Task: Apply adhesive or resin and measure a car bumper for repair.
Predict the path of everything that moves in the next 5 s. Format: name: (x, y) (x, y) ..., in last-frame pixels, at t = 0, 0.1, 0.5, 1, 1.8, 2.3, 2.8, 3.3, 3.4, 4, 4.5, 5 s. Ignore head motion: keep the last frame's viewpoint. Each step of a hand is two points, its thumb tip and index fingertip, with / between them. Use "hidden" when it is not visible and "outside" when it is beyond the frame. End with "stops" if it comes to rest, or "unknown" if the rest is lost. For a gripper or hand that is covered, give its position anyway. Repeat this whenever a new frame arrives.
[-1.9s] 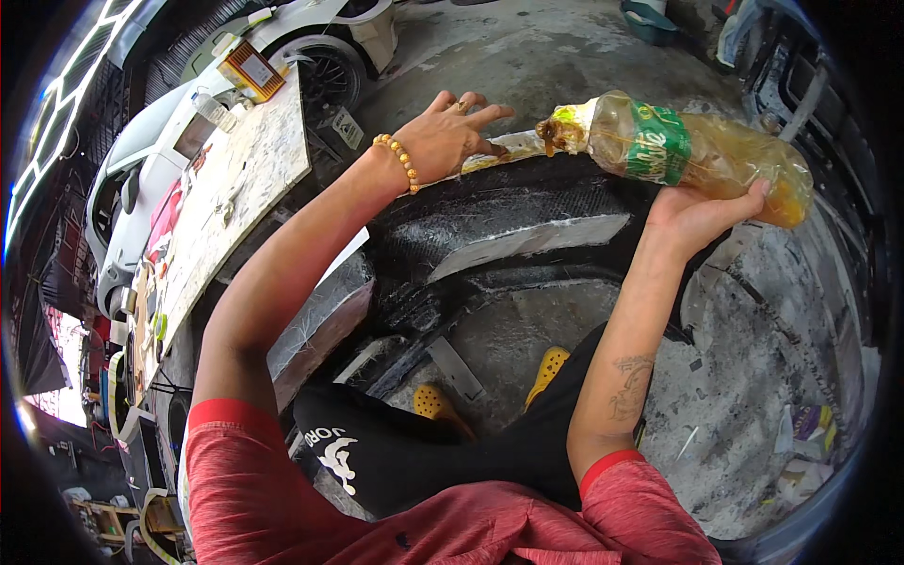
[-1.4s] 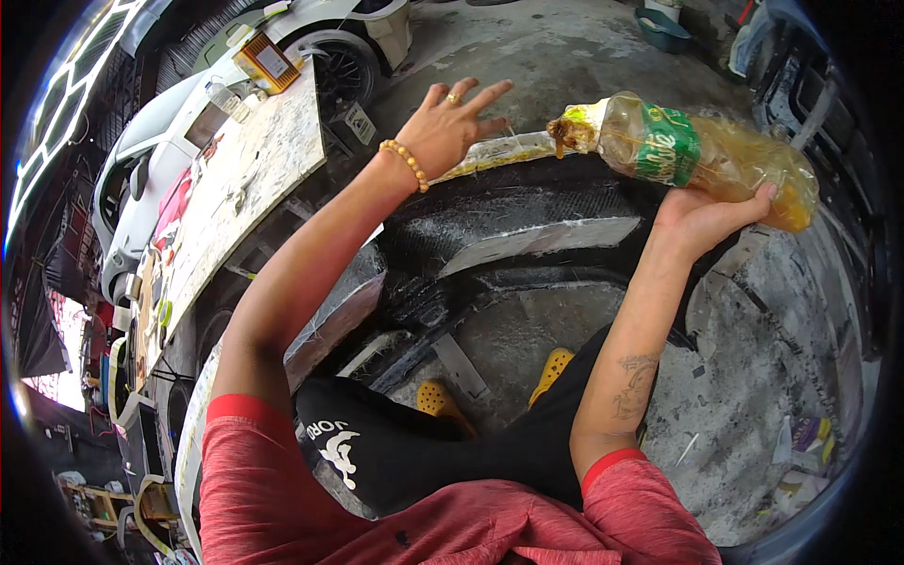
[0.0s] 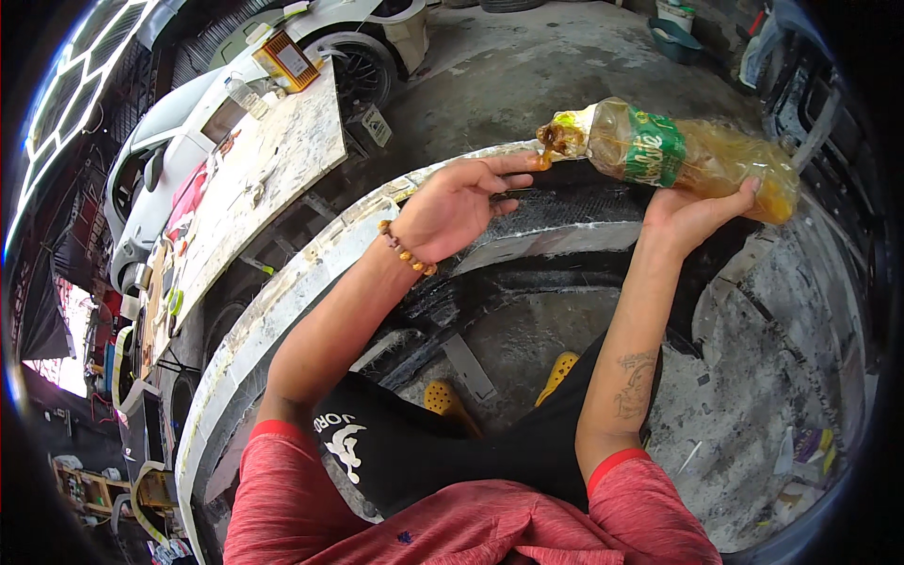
Sprite bottle of amber adhesive: (678, 154) (675, 153) (639, 148) (630, 146) (683, 153) (673, 150) (671, 150) (684, 155) stops
left hand: (495, 184)/(533, 160) (482, 182)/(522, 154) (457, 155)/(511, 115) (420, 120)/(490, 83) (457, 209)/(458, 168) (504, 207)/(502, 157) (474, 202)/(472, 157) (437, 222)/(437, 181) (441, 224)/(439, 183) (414, 232)/(417, 193) (413, 241)/(415, 204) (410, 234)/(403, 199)
right hand: (758, 181)/(744, 152) (755, 179)/(739, 151) (720, 158)/(698, 140) (716, 154)/(689, 135) (765, 181)/(744, 152) (758, 175)/(735, 147) (755, 171)/(731, 145) (761, 175)/(740, 152) stops

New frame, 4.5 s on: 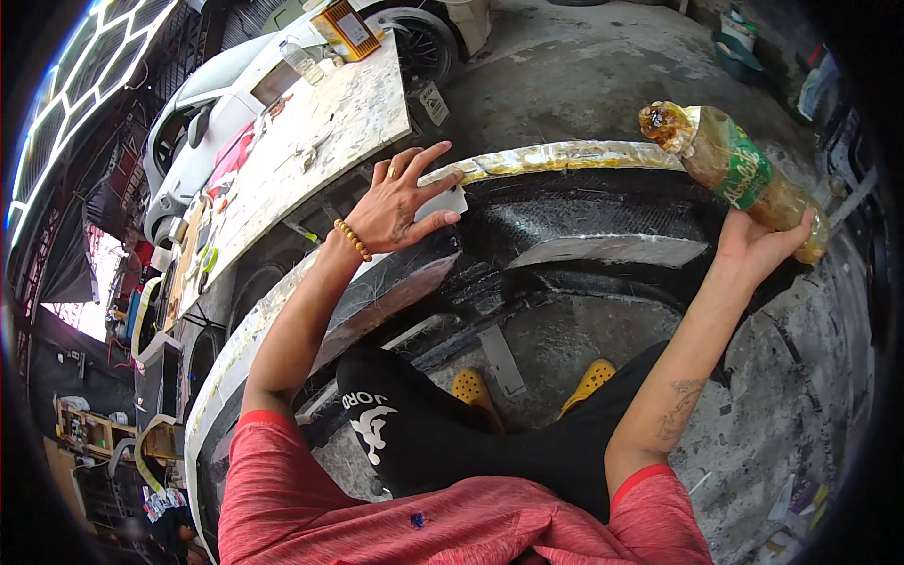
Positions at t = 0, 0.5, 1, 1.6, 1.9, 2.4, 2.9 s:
Sprite bottle of amber adhesive: (740, 175) (742, 175) (740, 174) (736, 170) (734, 168) (731, 164) (791, 269)
left hand: (455, 218)/(462, 181) (454, 211)/(451, 175) (505, 216)/(496, 166) (533, 227)/(504, 163) (522, 222)/(496, 166) (511, 201)/(508, 135) (493, 288)/(542, 233)

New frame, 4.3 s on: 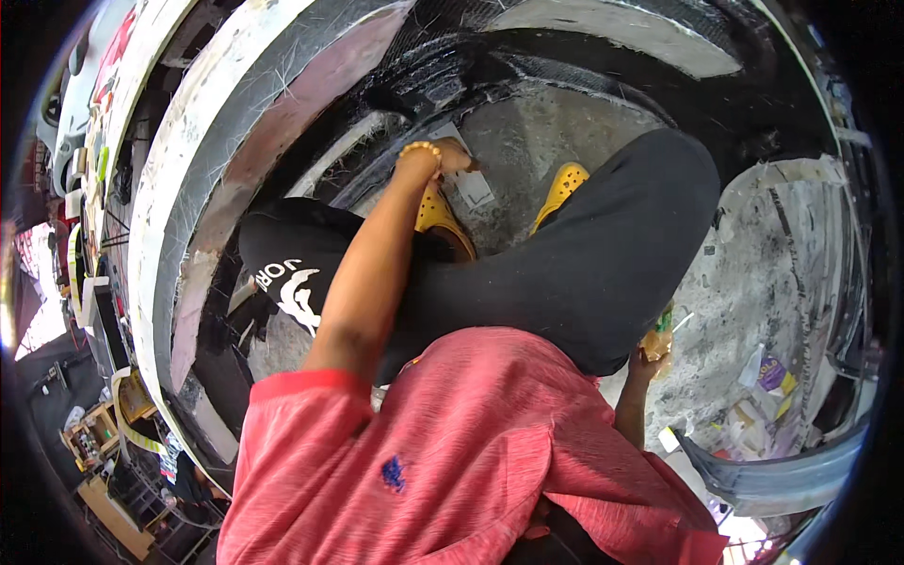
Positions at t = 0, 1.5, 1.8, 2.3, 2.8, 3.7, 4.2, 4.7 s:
gray rectangular fiberglass strip: (465, 171) (562, 113) (583, 70) (630, 34) outside outside (536, 10) (548, 24)
left hand: (473, 165)/(454, 170) (562, 114)/(564, 87) (536, 94)/(540, 19) (483, 23)/outside outside (453, 26)/outside (452, 43)/outside (470, 64)/outside
right hand: (667, 353)/(649, 339) (600, 111)/(598, 105) (632, 76)/(628, 79) (685, 70)/(682, 67) (686, 28)/(680, 21) (640, 23)/(626, 18) (637, 37)/(630, 39) (650, 54)/(643, 52)

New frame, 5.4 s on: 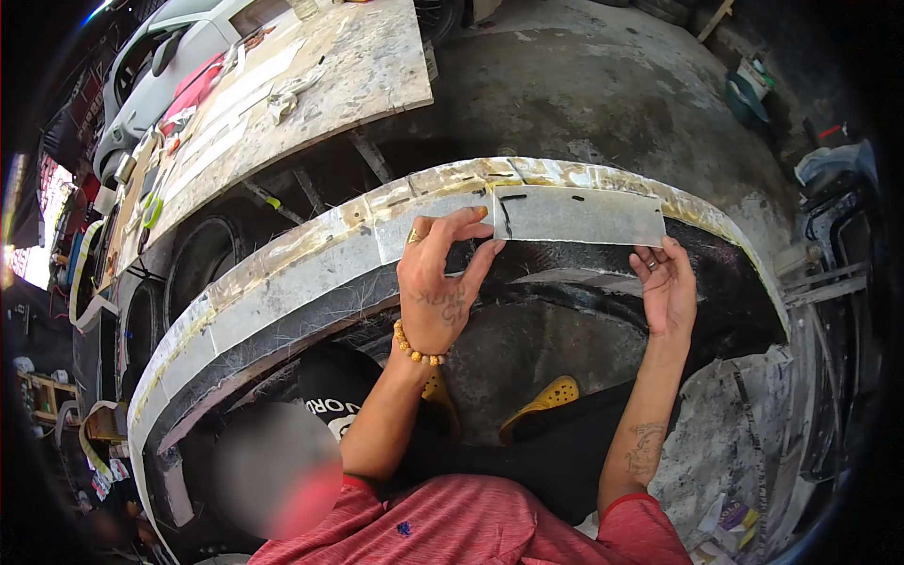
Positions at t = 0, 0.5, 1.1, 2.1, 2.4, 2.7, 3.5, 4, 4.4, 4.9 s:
gray rectangular fiberglass strip: (579, 216) (575, 214) (565, 213) (564, 212) (564, 211) (558, 211) (511, 194) (506, 198) stops
left hand: (492, 245)/(478, 212) (486, 244)/(475, 217) (476, 241)/(464, 214) (473, 237)/(460, 208) (472, 237)/(460, 209) (465, 237)/(451, 207) (408, 219)/(389, 193) (402, 221)/(384, 192) (398, 221)/(380, 192) (396, 220)/(377, 189)
right hand: (670, 242)/(663, 238) (665, 241)/(658, 236) (656, 240)/(648, 236) (656, 237)/(645, 233) (655, 235)/(644, 232) (651, 235)/(639, 233) (603, 216)/(588, 218) (596, 218)/(582, 222) (592, 216)/(579, 222) (589, 216)/(575, 221)

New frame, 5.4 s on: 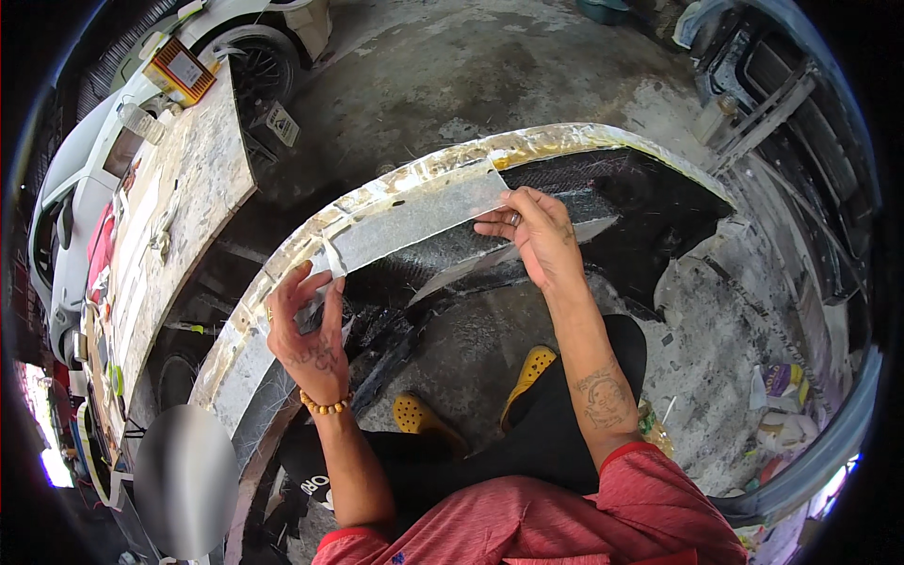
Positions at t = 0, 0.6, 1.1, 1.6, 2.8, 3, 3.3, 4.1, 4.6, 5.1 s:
gray rectangular fiberglass strip: (417, 219) (416, 219) (423, 217) (442, 211) (449, 207) (448, 209) (448, 207) (452, 205) (443, 210) (421, 216)
left hand: (335, 285)/(306, 270) (335, 286)/(306, 270) (341, 284)/(311, 266) (370, 276)/(341, 259) (347, 230)/(354, 201) (346, 227)/(356, 198) (349, 219)/(363, 206) (359, 217)/(373, 206) (359, 221)/(369, 204) (346, 208)/(358, 191)
right hand: (506, 192)/(494, 201) (506, 193)/(494, 202) (516, 192)/(504, 201) (539, 186)/(527, 192) (539, 181)/(527, 188) (542, 181)/(530, 187) (544, 180)/(533, 186) (548, 178)/(536, 183) (536, 184)/(526, 191) (510, 189)/(497, 198)

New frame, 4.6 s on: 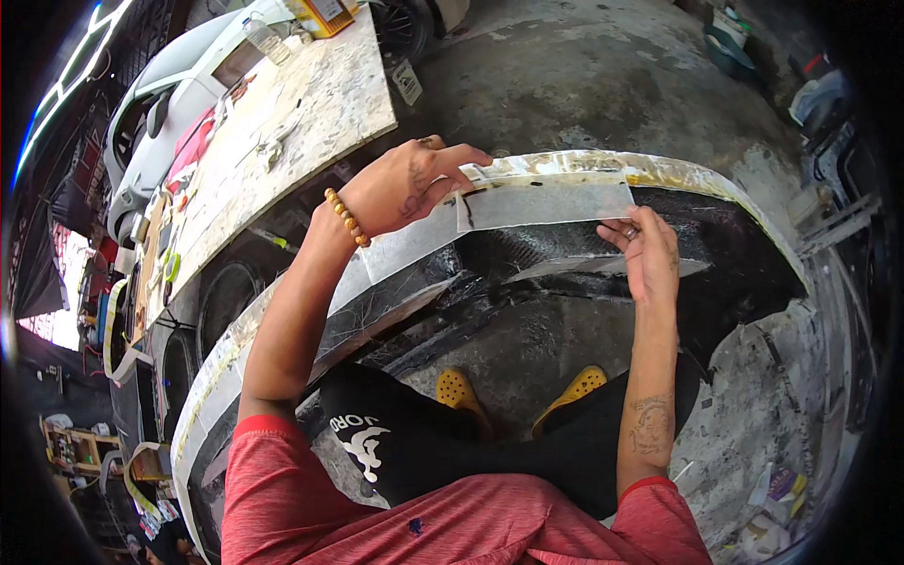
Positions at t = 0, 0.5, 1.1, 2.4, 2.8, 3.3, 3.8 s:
gray rectangular fiberglass strip: (545, 202) (524, 200) (520, 197) (513, 197) (523, 198) stops
left hand: (464, 186)/(477, 173) (456, 170)/(471, 158) (487, 179)/(507, 177) (503, 173)/(534, 155) (544, 175)/(572, 159) (541, 172)/(575, 156) (546, 166)/(581, 150)
right hand: (635, 207)/(625, 210) (610, 204)/(596, 208) (605, 201)/(590, 206) (590, 198)/(575, 208) (589, 198)/(577, 207) (591, 194)/(576, 208) (586, 192)/(571, 203)

